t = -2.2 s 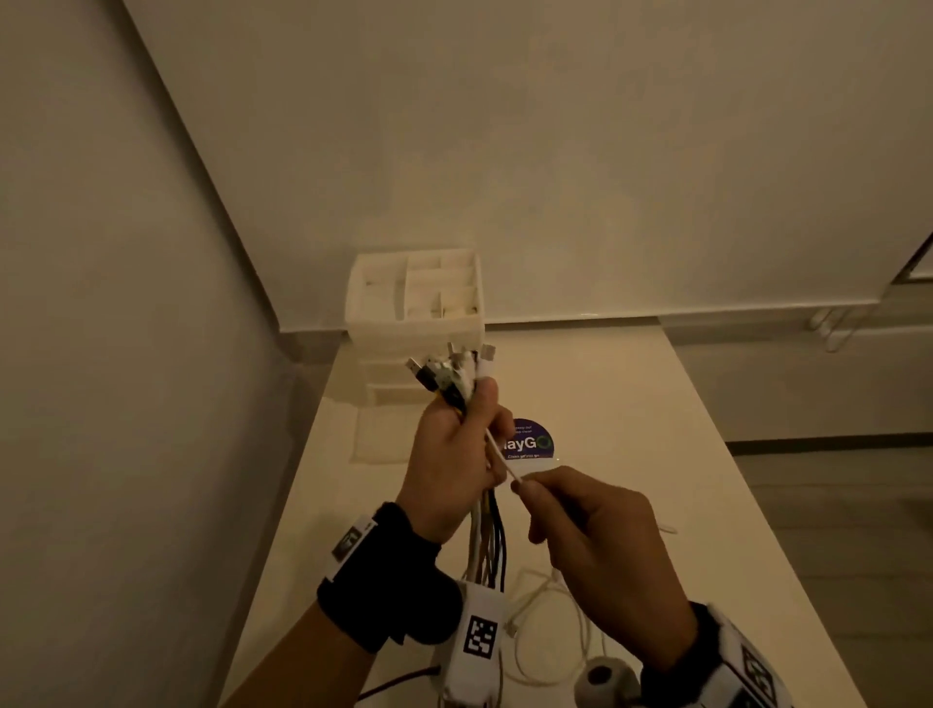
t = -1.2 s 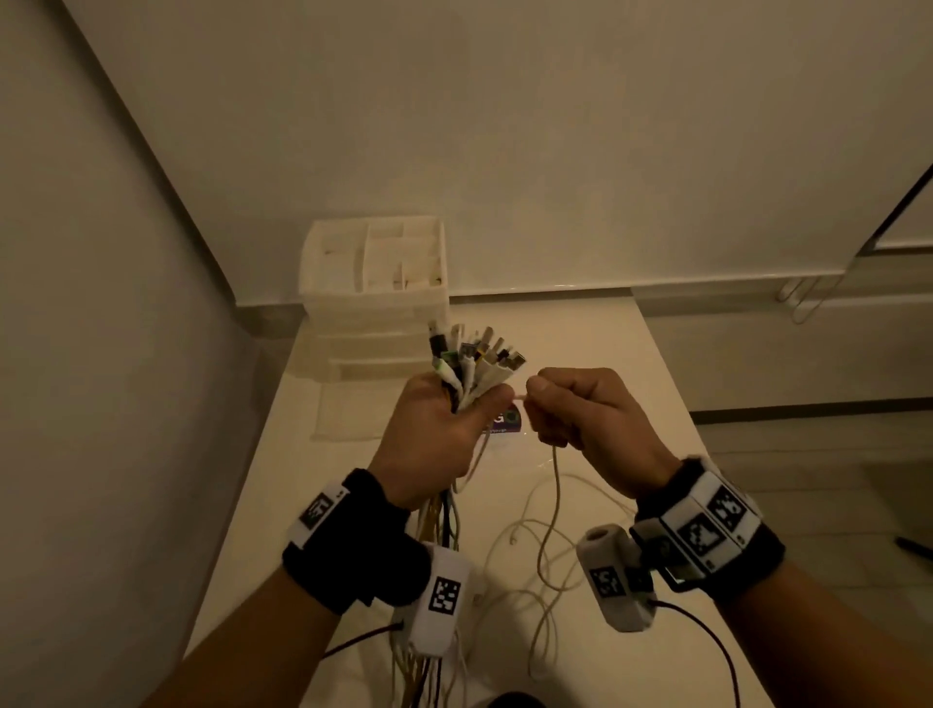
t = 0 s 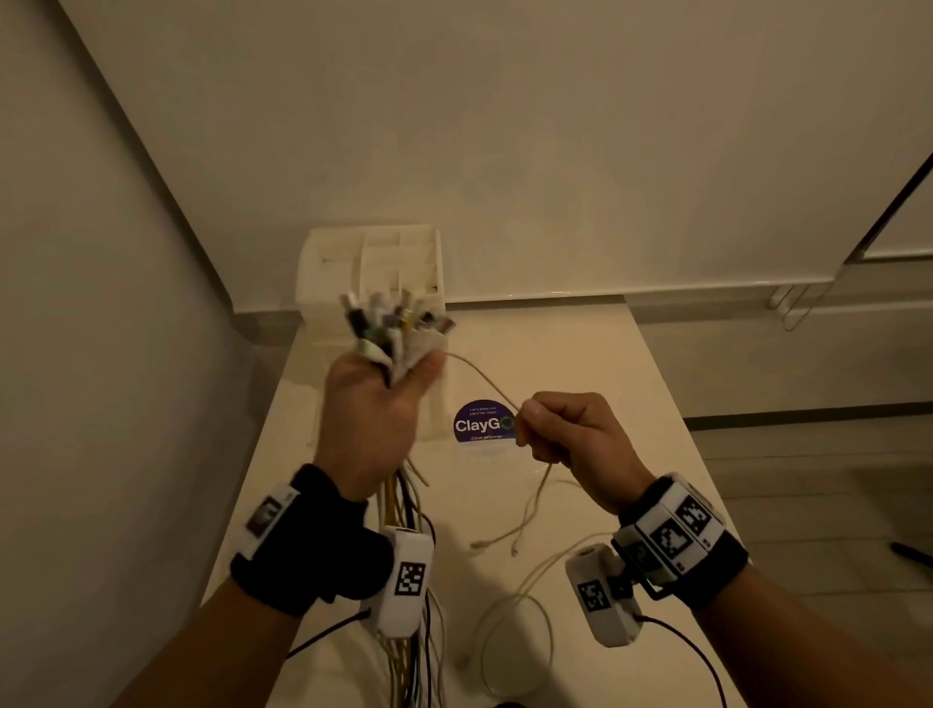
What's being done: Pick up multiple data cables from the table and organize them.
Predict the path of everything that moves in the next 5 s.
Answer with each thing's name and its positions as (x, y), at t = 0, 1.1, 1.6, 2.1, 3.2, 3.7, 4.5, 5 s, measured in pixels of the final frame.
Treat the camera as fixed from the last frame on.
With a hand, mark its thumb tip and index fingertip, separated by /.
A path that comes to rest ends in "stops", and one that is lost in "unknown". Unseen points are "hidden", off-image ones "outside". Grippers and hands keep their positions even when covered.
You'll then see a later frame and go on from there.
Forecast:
bundle of data cables: (394, 453) (321, 483) (293, 532) (281, 559) (345, 546) (336, 570) (382, 518) (466, 459)
white data cable: (510, 404) (467, 459) (401, 694) (375, 689) hidden hidden hidden hidden
white data cable: (525, 596) (525, 596) (525, 596) (525, 596) (525, 596) (525, 596) (579, 556) (511, 536)
left hand: (446, 343)/(436, 363) (351, 350)/(340, 386) (323, 378)/(278, 418) (306, 389)/(274, 436) (294, 445)/(290, 478) (312, 403)/(300, 439) (361, 363)/(358, 418) (519, 350)/(503, 382)
right hand: (527, 402)/(525, 443) (532, 502)/(529, 541) unknown

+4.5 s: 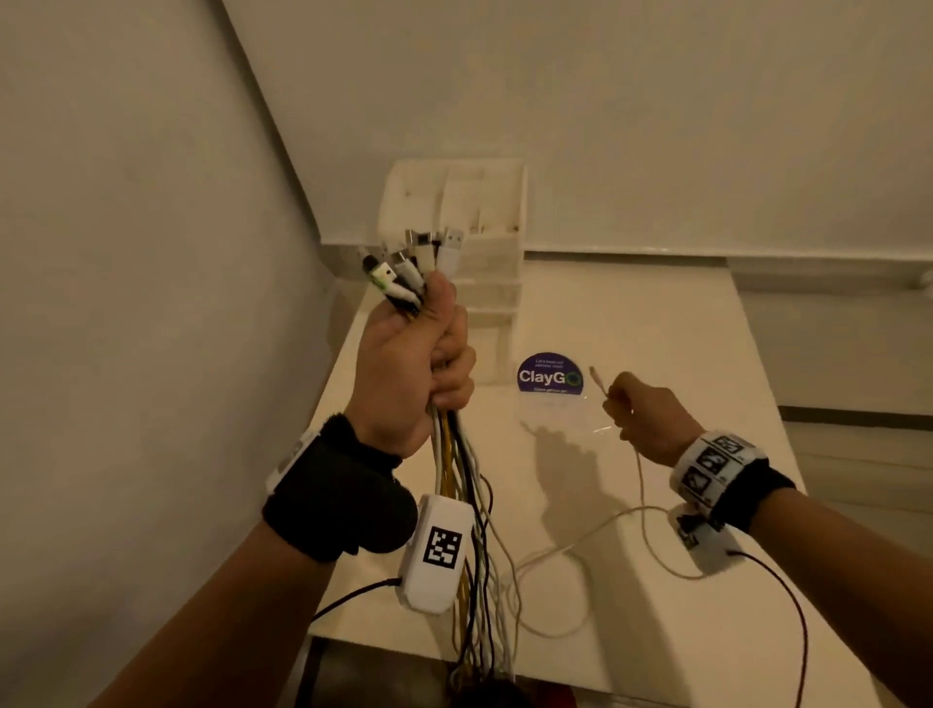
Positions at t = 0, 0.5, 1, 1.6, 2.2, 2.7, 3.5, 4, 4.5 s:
bundle of data cables: (449, 431) (538, 387) (462, 354) (507, 385) (442, 379) (407, 374) (401, 369) (496, 419) (409, 377)
white data cable: (641, 508) (592, 436) (502, 429) (564, 367) (572, 380) (537, 345) (576, 328) (556, 392) (586, 340)
left hand: (443, 276)/(434, 332) (613, 277)/(587, 314) (440, 193)/(464, 261) (594, 308)/(598, 307) (497, 258)/(465, 290) (462, 259)/(435, 293) (420, 241)/(407, 261) (588, 350)/(592, 337) (419, 237)/(401, 266)
right hand: (607, 399)/(617, 405) (575, 336)/(570, 345) (548, 405)/(540, 450) (608, 304)/(621, 355) (594, 323)/(588, 373) (581, 364)/(618, 393) (619, 345)/(631, 405) (591, 325)/(626, 365) (608, 382)/(602, 422)

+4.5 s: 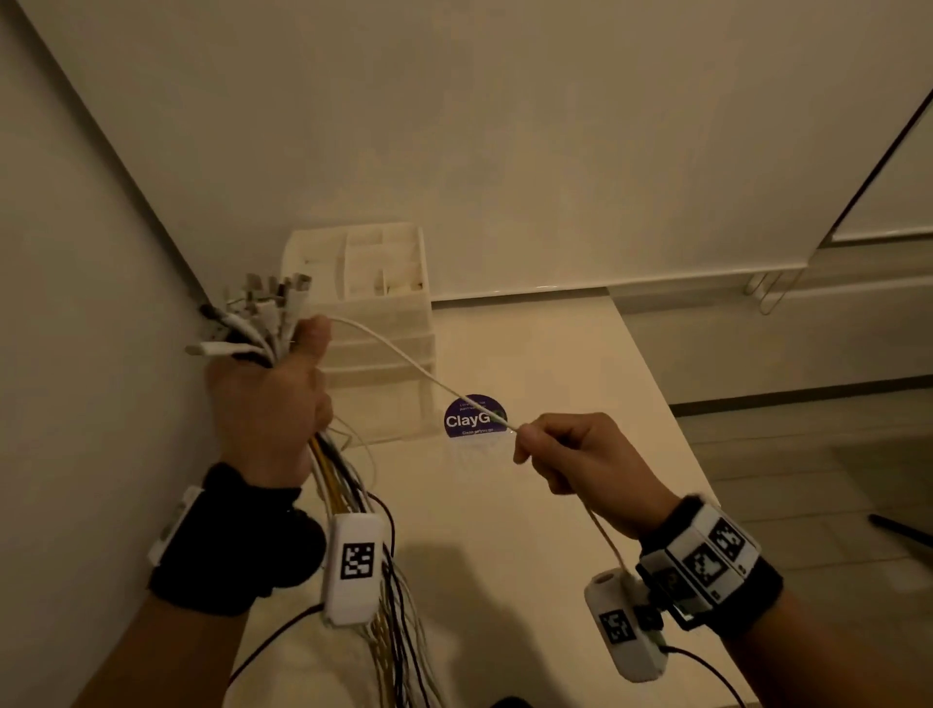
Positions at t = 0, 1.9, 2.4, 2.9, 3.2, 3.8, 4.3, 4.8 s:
bundle of data cables: (329, 460) (343, 517) (319, 518) (265, 429) (168, 349) (167, 372) (202, 349) (187, 338)
white data cable: (488, 413) (432, 641) hidden hidden hidden hidden hidden hidden
left hand: (322, 318)/(307, 350) (353, 371)/(345, 409) (339, 329)/(326, 386) (223, 133)/(189, 225) outside outside outside/(103, 74) outside

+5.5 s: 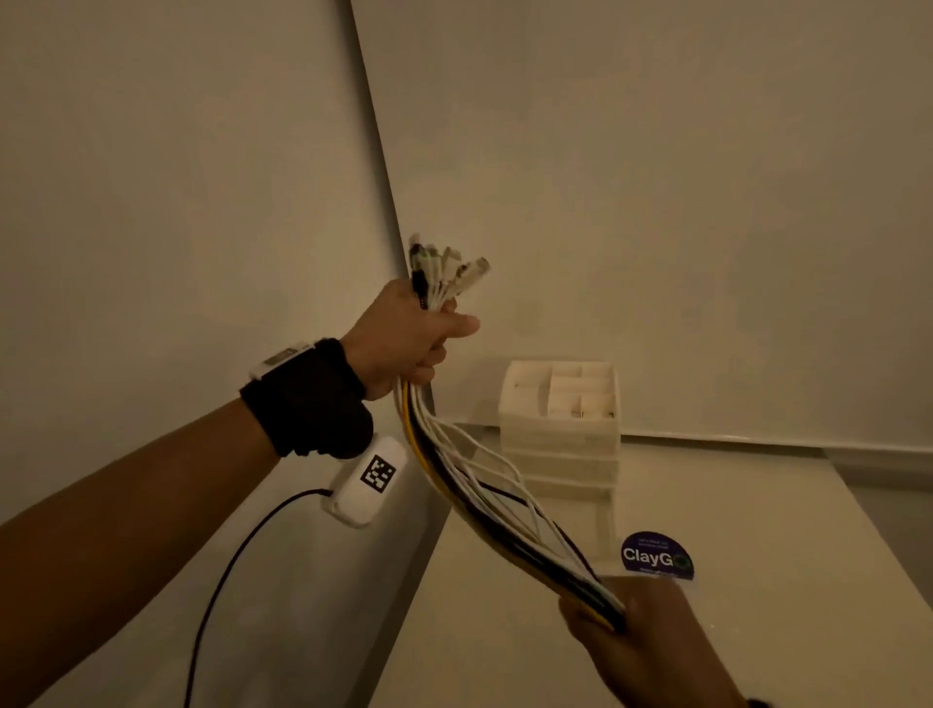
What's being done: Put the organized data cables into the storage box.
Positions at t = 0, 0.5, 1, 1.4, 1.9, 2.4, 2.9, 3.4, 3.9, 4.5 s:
bundle of data cables: (459, 482) (437, 506) (435, 564) (568, 558) (595, 565) (619, 507) (629, 461) (631, 464) (618, 416) (545, 368)
left hand: (472, 324)/(430, 316) (411, 336)/(403, 331) (437, 387)/(428, 401) (576, 459)/(561, 488) (609, 487)/(622, 471) (595, 446)/(592, 478) (624, 391)/(629, 372) (646, 423)/(651, 427) (608, 355)/(596, 374) (537, 288)/(524, 293)
right hand: (559, 603)/(575, 648) (549, 649)/(606, 612) (582, 702)/(594, 673) (612, 509)/(630, 485) (595, 434)/(559, 426) (600, 530)/(588, 471) (649, 432)/(644, 451) (647, 441)/(638, 443) (588, 537)/(567, 462) (564, 557)/(569, 556)

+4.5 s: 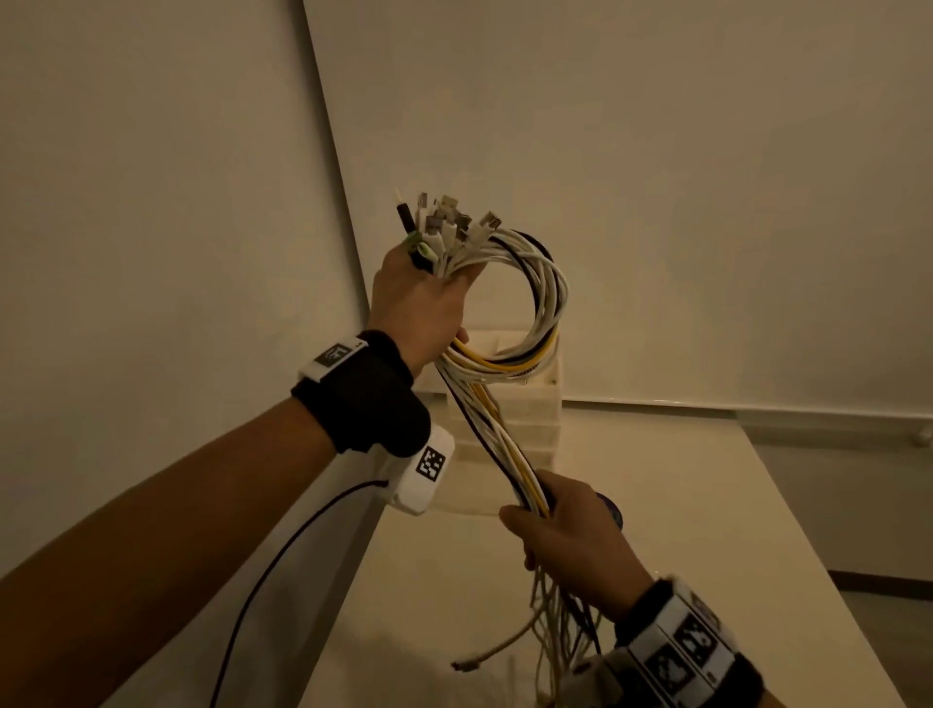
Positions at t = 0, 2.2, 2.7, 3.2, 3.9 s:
bundle of data cables: (493, 328) (564, 477) (569, 477) (574, 478) (536, 404)
left hand: (486, 247)/(472, 252) (553, 428)/(540, 449) unknown
right hand: (508, 509)/(512, 508) (554, 457)/(560, 345) unknown

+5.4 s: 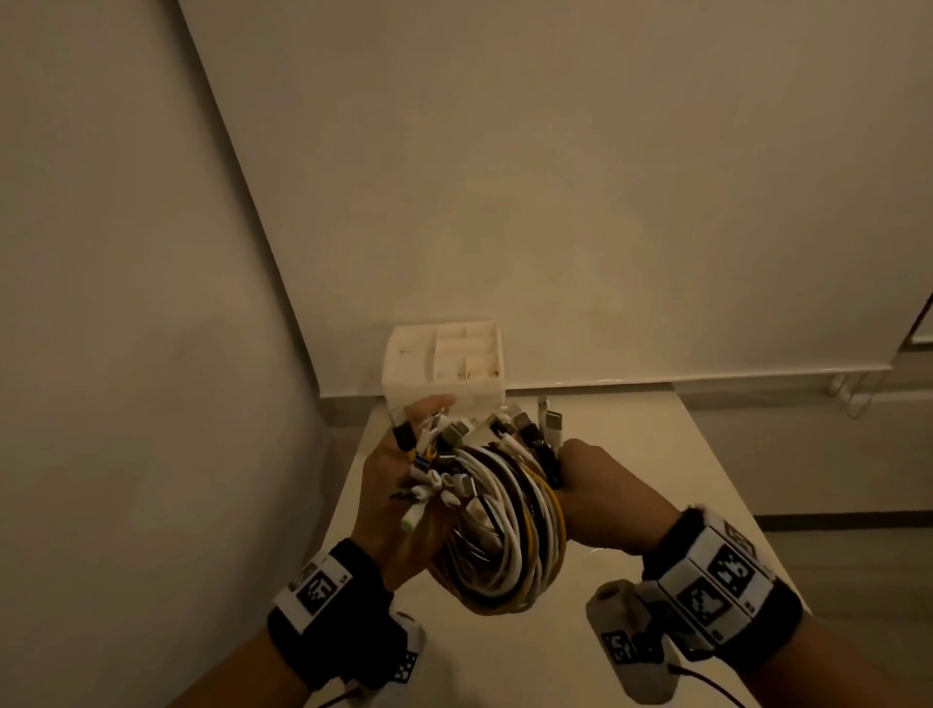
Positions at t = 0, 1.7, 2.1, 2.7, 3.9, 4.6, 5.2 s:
bundle of data cables: (493, 518) (513, 501) (514, 485) (517, 486) (467, 431) (432, 447) (472, 500)
left hand: (456, 450)/(464, 419) (499, 464)/(492, 465) (482, 469)/(497, 470) (495, 458)/(490, 449) (475, 408)/(480, 384) (425, 438)/(439, 423) (437, 490)/(434, 463)
right hand: (512, 486)/(548, 506) (556, 507)/(532, 484) unknown

